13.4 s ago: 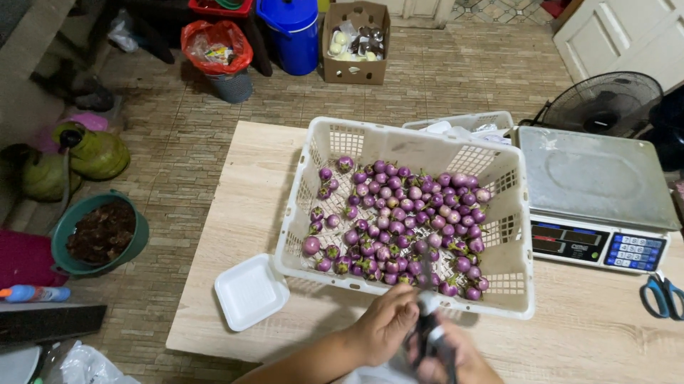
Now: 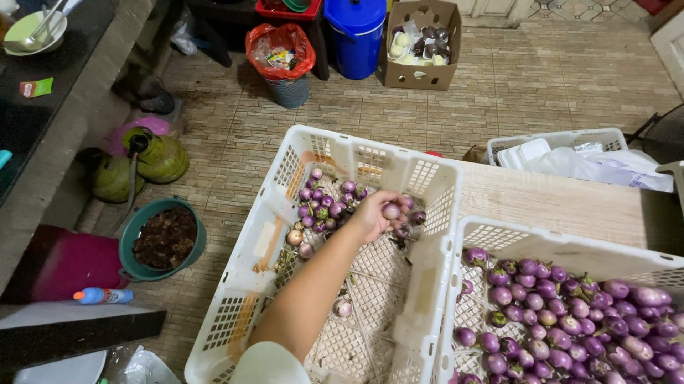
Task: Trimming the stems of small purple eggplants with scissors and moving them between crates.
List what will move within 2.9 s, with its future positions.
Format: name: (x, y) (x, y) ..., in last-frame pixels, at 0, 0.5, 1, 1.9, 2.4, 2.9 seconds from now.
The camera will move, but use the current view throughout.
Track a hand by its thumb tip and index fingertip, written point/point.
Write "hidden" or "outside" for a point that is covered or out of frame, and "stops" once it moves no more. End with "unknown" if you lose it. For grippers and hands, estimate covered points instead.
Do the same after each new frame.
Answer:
black and white scissors: hidden hidden (513, 381) outside outside outside
handful of small purple eggplants: (392, 211) (415, 212) (390, 304) outside outside (340, 376)
left hand: (399, 196)/(408, 198) (423, 227)/(421, 213) (400, 309)/(399, 291) outside outside outside/(357, 358)

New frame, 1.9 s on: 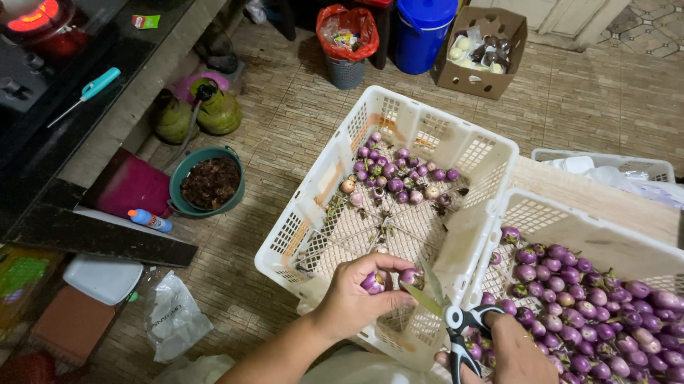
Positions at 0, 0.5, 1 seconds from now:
black and white scissors: (455, 322) (444, 324) (442, 327)
left hand: (410, 304)/(411, 272) (401, 301)/(400, 277) (396, 282)/(403, 265)
right hand: (442, 352)/(478, 319) (436, 351)/(463, 351) (431, 361)/(460, 353)

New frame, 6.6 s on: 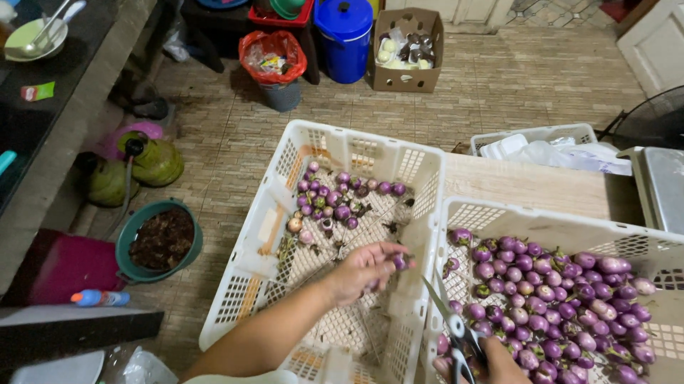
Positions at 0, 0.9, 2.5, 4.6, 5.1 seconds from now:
black and white scissors: hidden (411, 330) (442, 343) hidden (381, 326)
handful of small purple eggplants: (397, 262) (370, 300) (353, 252) hidden hidden
handful of small purple eggplants: hidden hidden hidden (344, 225) (344, 281)
left hand: (393, 264)/(403, 249) (371, 305)/(377, 291) (365, 241)/(378, 244) (348, 237)/(349, 229) (348, 292)/(351, 286)

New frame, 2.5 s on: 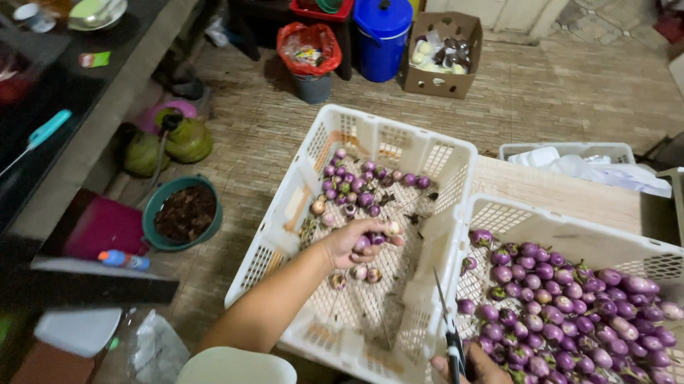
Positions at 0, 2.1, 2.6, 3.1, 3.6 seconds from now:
black and white scissors: (452, 336) hidden (394, 310) (388, 313) (399, 294)
handful of small purple eggplants: hidden (367, 212) (364, 260) (357, 267) (358, 268)
left hand: (387, 227)/(399, 232) (371, 223)/(371, 217) (368, 271)/(370, 266) (365, 281)/(366, 274) (364, 288)/(363, 266)

